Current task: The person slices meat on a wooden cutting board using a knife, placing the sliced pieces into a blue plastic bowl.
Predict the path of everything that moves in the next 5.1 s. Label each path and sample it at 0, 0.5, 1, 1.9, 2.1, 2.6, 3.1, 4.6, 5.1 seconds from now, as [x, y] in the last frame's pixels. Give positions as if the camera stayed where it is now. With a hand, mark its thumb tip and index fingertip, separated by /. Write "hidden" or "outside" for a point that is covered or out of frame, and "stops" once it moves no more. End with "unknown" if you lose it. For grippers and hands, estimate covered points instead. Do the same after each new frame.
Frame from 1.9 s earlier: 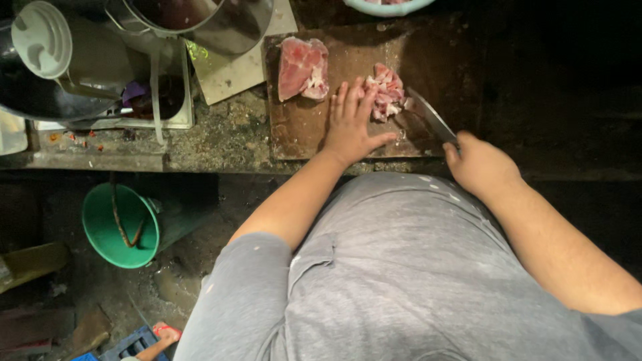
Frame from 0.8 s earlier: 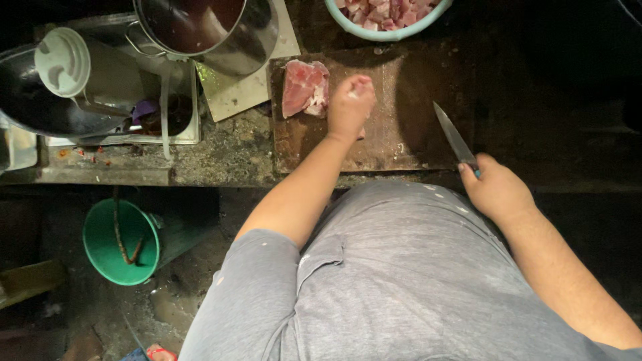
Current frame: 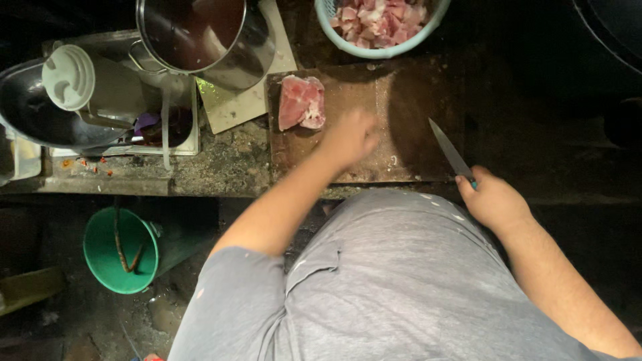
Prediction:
knife with blue handle: [452, 155] [447, 148] [445, 162] [441, 151] [437, 155] [437, 175] [426, 171] [380, 135] [367, 153]
large chunk of raw meat: [302, 102] [302, 102] [302, 102] [303, 108] [309, 109] [324, 118] [333, 117] [335, 108] [335, 108]
left hand: [374, 138]/[374, 120] [365, 99]/[367, 92] [382, 22]/outside [301, 102]/[292, 88] [315, 114]/[292, 84] [326, 122]/[330, 90] [340, 135]/[333, 129] [350, 153]/[346, 142] [349, 153]/[343, 143]
right hand: [458, 178]/[470, 177] [453, 173]/[466, 169] [452, 185]/[462, 184] [449, 181]/[461, 169] [444, 181]/[456, 169] [444, 202]/[454, 192] [435, 196]/[445, 184] [395, 159]/[404, 150] [388, 175]/[397, 175]

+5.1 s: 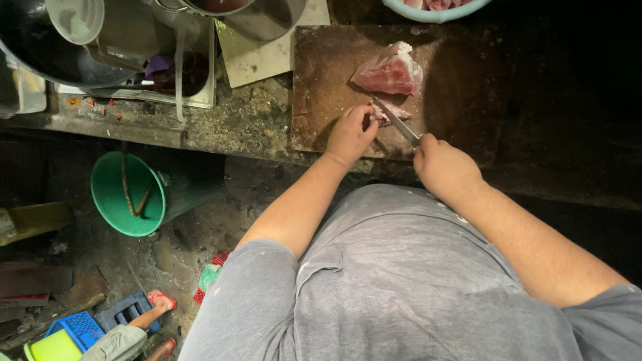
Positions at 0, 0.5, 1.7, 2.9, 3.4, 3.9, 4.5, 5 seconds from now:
knife with blue handle: [399, 124] [388, 116] [416, 152] [444, 147] [446, 143] [463, 136] [463, 137] [459, 139]
fatty strip of meat: [389, 111] [390, 113] [336, 79] stops
small scrap of meat: hidden hidden hidden [365, 112] [402, 111] [420, 119] [417, 122] [428, 115]
left hand: [376, 122]/[371, 111] [379, 122]/[373, 117] [352, 119]/[348, 105] [360, 100]/[356, 96] [398, 118]/[394, 111] [417, 120]/[418, 113] [409, 127]/[417, 113] [429, 112]/[425, 108]
right hand: [419, 152]/[429, 152] [410, 143]/[415, 138] [438, 173]/[445, 173] [459, 171]/[468, 172] [458, 166]/[469, 165] [471, 160]/[479, 161] stops

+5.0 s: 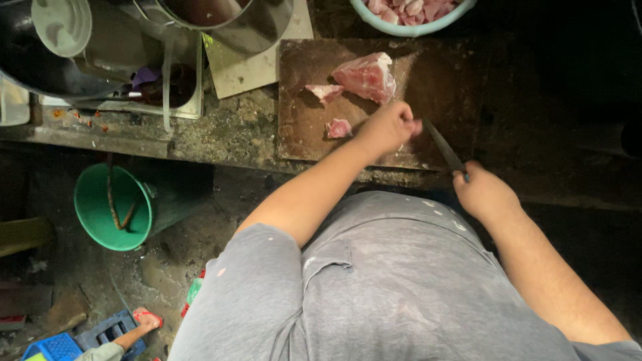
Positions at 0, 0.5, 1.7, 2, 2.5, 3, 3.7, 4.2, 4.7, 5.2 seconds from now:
knife with blue handle: [446, 149] [446, 151] [433, 146] [437, 138] [424, 138] [410, 141] [397, 128] [414, 155] [393, 144] [394, 144]
large chunk of raw meat: [367, 77] [378, 85] [331, 64] stops
small pink piece of meat: [338, 128] [338, 128] [361, 136] [392, 118] [386, 122] [384, 121] [385, 120] [367, 113] [363, 122] [347, 114]
left hand: [417, 123]/[413, 120] [374, 74]/[371, 42] [361, 144]/[355, 132] [392, 124]/[391, 108] [386, 126]/[379, 118] [384, 127]/[376, 119] [386, 129]/[378, 120] [369, 117]/[361, 112] [368, 125]/[359, 123] [352, 113]/[342, 116]
right hand: [457, 173]/[466, 172] [455, 174]/[467, 164] [444, 170]/[453, 164] [443, 160]/[454, 156] [434, 160]/[442, 158] [418, 159]/[425, 166] [409, 151]/[416, 154] [428, 182]/[439, 185] [406, 161]/[414, 166] [415, 165]/[421, 170]

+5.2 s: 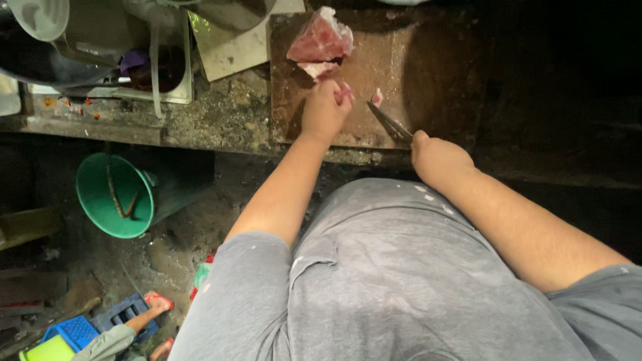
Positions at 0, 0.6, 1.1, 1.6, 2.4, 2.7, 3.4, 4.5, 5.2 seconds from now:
knife with blue handle: [394, 124] [392, 118] [365, 94] [371, 102] [409, 113] [399, 122] [371, 103] [403, 126] [383, 108]
small pink piece of meat: [344, 94] [365, 104] [367, 107] [368, 106] [370, 102] [367, 104] stops
left hand: [350, 93]/[339, 96] [367, 110]/[363, 101] [367, 112]/[364, 105] [369, 115]/[365, 103] [370, 114]/[368, 93] [367, 109]/[362, 100] [366, 114]/[363, 109] [372, 113]/[369, 107] [371, 114]/[370, 109]
right hand: [418, 145]/[424, 150] [410, 145]/[418, 143] [391, 119]/[395, 120] [392, 127]/[396, 126] [421, 138]/[431, 136] [411, 142]/[422, 145] [393, 122]/[398, 128] [415, 142]/[424, 148] [392, 125]/[400, 129]

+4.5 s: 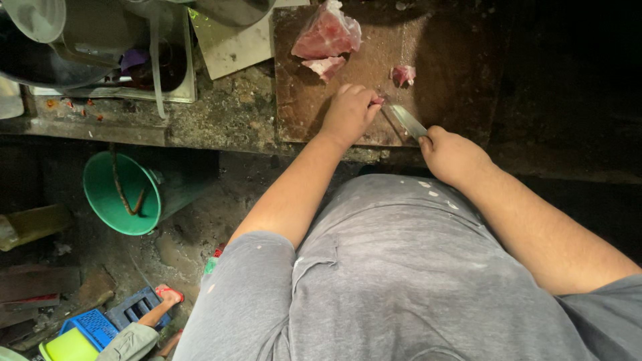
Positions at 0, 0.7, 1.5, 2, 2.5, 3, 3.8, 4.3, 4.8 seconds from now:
knife with blue handle: [410, 122] [390, 103] [416, 139] [439, 136] [446, 131] [440, 134] [432, 121] [429, 110] [442, 108]
fatty strip of meat: [324, 67] [324, 67] [324, 67] [324, 67] [324, 67] [324, 67] [321, 82] [342, 90] [358, 97]
small clump of meat cubes: [403, 75] [403, 75] [403, 75] [403, 75] [388, 54] [372, 31] hidden hidden hidden
left hand: [378, 108]/[375, 103] [377, 110]/[376, 105] [366, 92]/[363, 85] [377, 112]/[383, 95] [410, 85]/[417, 79] [394, 22]/[389, 5] [325, 90]/[313, 64] [351, 98]/[345, 79] [353, 114]/[369, 90]
right hand: [423, 139]/[432, 145] [399, 121]/[408, 126] [434, 157]/[444, 157] [453, 156]/[463, 160] [460, 154]/[472, 161] [452, 157]/[462, 153] [443, 144]/[456, 130] [441, 134]/[452, 119] [452, 134]/[465, 121]

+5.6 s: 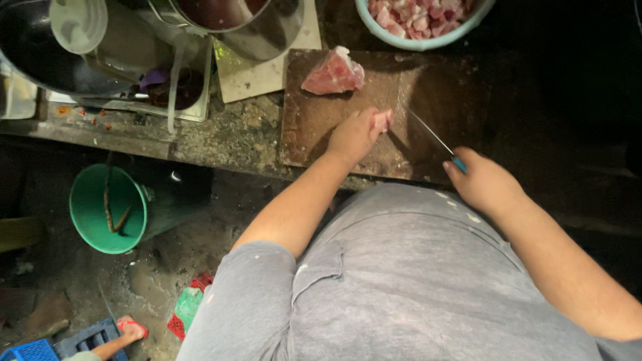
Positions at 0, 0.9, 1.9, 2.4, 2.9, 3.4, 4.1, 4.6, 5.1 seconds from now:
knife with blue handle: [440, 141] [405, 135] [395, 130] [409, 133] [411, 137] [399, 141] [407, 135] [396, 140] [386, 132]
fatty strip of meat: [382, 120] [379, 118] [376, 122] [378, 124] [376, 118] [377, 116] [363, 122] stops
left hand: [381, 126]/[377, 113] [378, 123]/[372, 115] [380, 126]/[371, 121] [379, 124]/[367, 120] [377, 123]/[362, 122] [377, 119]/[363, 117] [368, 123]/[355, 121] stops
right hand: [446, 164]/[456, 151] [422, 157]/[419, 141] [409, 145]/[407, 134] [429, 150]/[426, 142] [426, 152]/[426, 147] [418, 152]/[430, 172] [428, 154]/[441, 174] [409, 155]/[430, 165] [397, 145]/[413, 154]

